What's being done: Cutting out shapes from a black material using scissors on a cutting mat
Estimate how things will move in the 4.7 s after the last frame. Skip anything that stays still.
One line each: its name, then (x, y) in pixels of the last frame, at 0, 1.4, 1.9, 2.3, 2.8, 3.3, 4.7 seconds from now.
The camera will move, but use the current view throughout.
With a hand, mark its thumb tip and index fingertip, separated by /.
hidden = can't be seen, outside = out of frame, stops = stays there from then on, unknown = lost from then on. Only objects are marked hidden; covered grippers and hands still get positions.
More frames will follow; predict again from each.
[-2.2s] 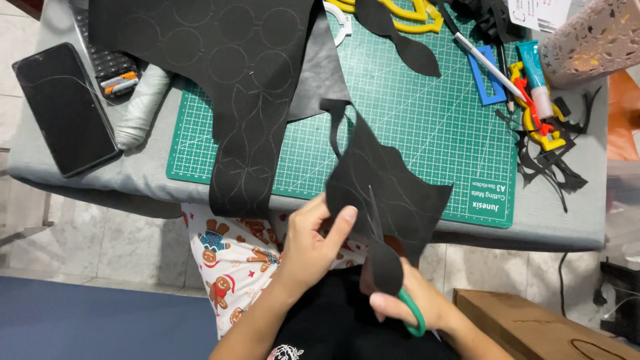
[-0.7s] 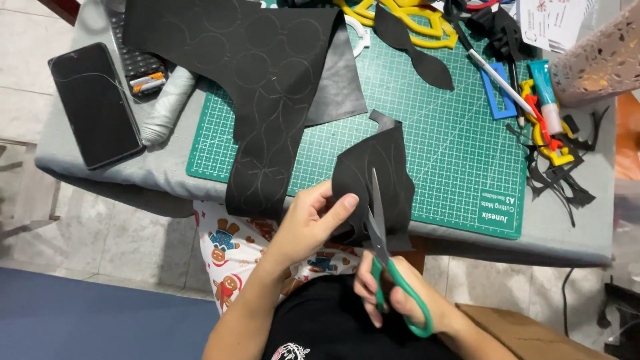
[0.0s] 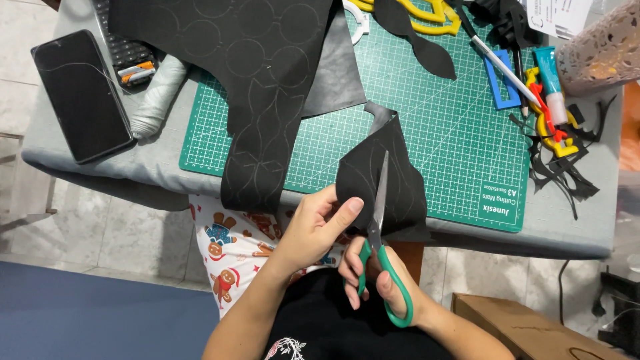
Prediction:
green-handled scissors: (375, 240) (379, 244) (379, 242) (383, 241) (385, 239) (388, 241) (392, 239)
small black sheet with traced outlines: (385, 180) (388, 191) (391, 192) (392, 192) (399, 197) (404, 196) (403, 206)
left hand: (357, 202)/(360, 211) (356, 194)/(351, 216) (356, 198)/(355, 217) (356, 200)/(341, 222) (363, 205)/(341, 227) (364, 207)/(344, 231) (374, 212)/(336, 230)
right hand: (382, 280)/(360, 275) (376, 286)/(370, 281) (382, 285)/(373, 276) (382, 284)/(381, 279) (393, 288)/(381, 273) (391, 287)/(389, 279) (405, 293)/(393, 273)

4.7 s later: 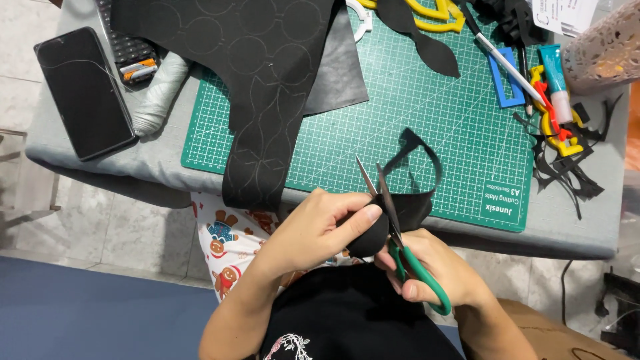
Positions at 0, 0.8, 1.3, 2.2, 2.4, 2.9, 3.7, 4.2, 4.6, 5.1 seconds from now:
green-handled scissors: (396, 238) (402, 240) (398, 237) (402, 197) (406, 176) (444, 140) (529, 186) (504, 197) (512, 202) (460, 174)
small black sheet with traced outlines: (408, 205) (415, 208) (416, 208) (441, 171) (394, 166) (394, 166) (394, 166) (376, 176) (338, 165) (362, 170)
black bow-shaped cutout: hidden hidden hidden (392, 212) (393, 195) (361, 139) (428, 21) stops
left hand: (378, 211)/(339, 229) (381, 212)/(346, 231) (386, 210)/(357, 235) (392, 161)/(377, 202) (398, 145)/(378, 183) (376, 90)/(397, 96) (393, 0)/outside (387, 140)/(376, 106) (340, 141)/(345, 132) (374, 185)/(367, 163)
right hand: (409, 292)/(397, 273) (407, 289)/(403, 278) (393, 283)/(392, 278) (384, 232)/(379, 237) (382, 199)/(380, 214) (421, 170)/(410, 183) (498, 214)/(486, 219) (462, 220)/(466, 228) (469, 232)/(468, 234) (413, 194)/(413, 187)

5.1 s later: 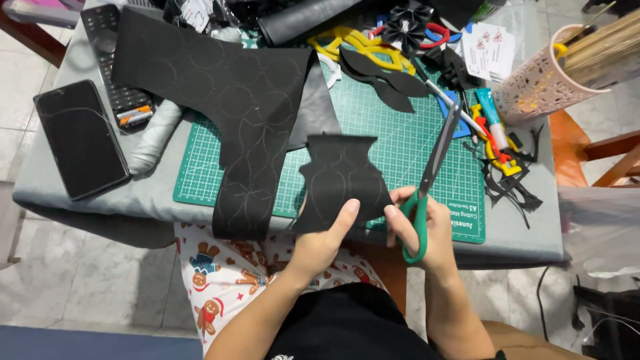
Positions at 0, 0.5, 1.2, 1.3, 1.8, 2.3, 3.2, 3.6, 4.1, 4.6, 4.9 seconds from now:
green-handled scissors: (424, 190) (408, 234) (371, 234) (372, 234) (376, 236) (387, 236) (400, 244) (401, 239) stops
small black sheet with traced outlines: (342, 185) (332, 166) (332, 168) (333, 168) (339, 168) (367, 170) (357, 182) (342, 160) (342, 161) (347, 161) (351, 157)
left hand: (353, 205)/(345, 186) (351, 195)/(340, 175) (355, 197)/(340, 187) (355, 197)/(337, 185) (356, 198)/(334, 182) (344, 295)/(355, 253) (346, 192)/(346, 174) (365, 197)/(353, 178) (363, 196)/(350, 177) (364, 200)/(357, 194) (364, 203)/(357, 190)
right hand: (387, 210)/(386, 204) (403, 274)/(381, 262) (360, 276)/(358, 266) (360, 274)/(358, 266) (361, 272)/(363, 269) (377, 277)/(375, 273) (396, 291)/(385, 278) (400, 287)/(384, 273) (398, 280)/(386, 273) (399, 283)/(388, 276) (402, 279)/(390, 273)

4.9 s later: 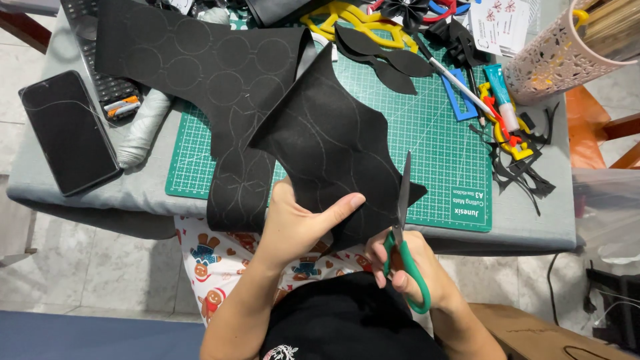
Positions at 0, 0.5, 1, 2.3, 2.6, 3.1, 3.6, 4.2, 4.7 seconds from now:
green-handled scissors: (398, 231) (398, 232) (401, 231) (400, 238) (401, 242) (402, 244) stops
small black sheet with traced outlines: (333, 152) (332, 152) (339, 155) (345, 166) (351, 176) (354, 183) (356, 182) (363, 187) (362, 189)
left hand: (359, 196)/(352, 182) (357, 196)/(343, 184) (359, 204)/(346, 180) (354, 219)/(338, 195) (354, 230)/(342, 195) (355, 234)/(329, 213) (358, 240)/(351, 199) (362, 230)/(359, 190) (358, 231)/(355, 191)
right hand: (398, 278)/(389, 268) (395, 277)/(390, 272) (403, 279)/(393, 271) (403, 288)/(397, 280) (408, 296)/(397, 281) (406, 294)/(399, 282) (408, 300)/(403, 286) stops

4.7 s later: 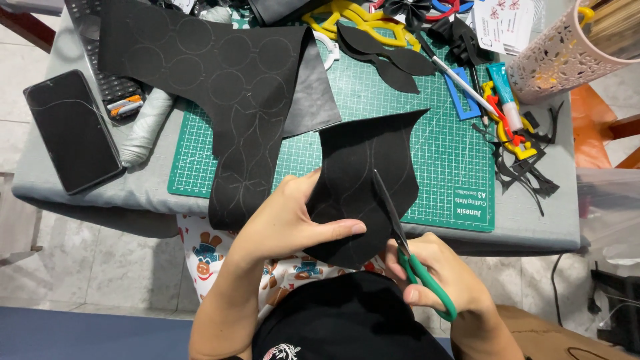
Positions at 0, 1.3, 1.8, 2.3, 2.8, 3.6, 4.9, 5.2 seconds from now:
green-handled scissors: (402, 244) (403, 240) (405, 236) (406, 225) (403, 219) (396, 207) (404, 217) (403, 220)
small black sheet with traced outlines: (365, 185) (368, 209) (369, 205) (373, 205) (374, 209) (373, 216) (371, 219) (369, 219)
left hand: (362, 227)/(358, 187) (377, 242)/(366, 207) (379, 251)/(364, 221) (378, 188)/(349, 209) (374, 192)/(338, 220) (369, 196)/(343, 221) (372, 203)/(342, 226) (371, 205)/(336, 222)
right hand: (410, 295)/(405, 280) (369, 272)/(382, 276) (370, 273)/(391, 275) (376, 271)/(402, 272) (376, 258)/(395, 259) (402, 275)/(414, 276) (381, 251)/(393, 255) (381, 252)/(393, 257)

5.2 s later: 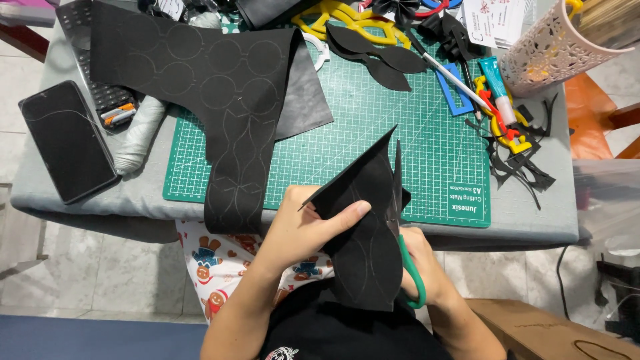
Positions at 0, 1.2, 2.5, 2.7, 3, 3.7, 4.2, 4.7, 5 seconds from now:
left hand: (364, 208)/(330, 227) (359, 187)/(363, 189) (359, 185)/(354, 207) (360, 185)/(341, 213) (359, 185)/(340, 215) (369, 192)/(373, 194) (370, 194)/(369, 202) stops
right hand: (377, 255)/(390, 259) (375, 262)/(386, 267) (383, 268)/(389, 264) (384, 267)/(395, 264) (385, 267)/(397, 268) (384, 270)/(395, 266) (389, 271)/(404, 268) (386, 265)/(401, 270) (383, 263)/(397, 269)

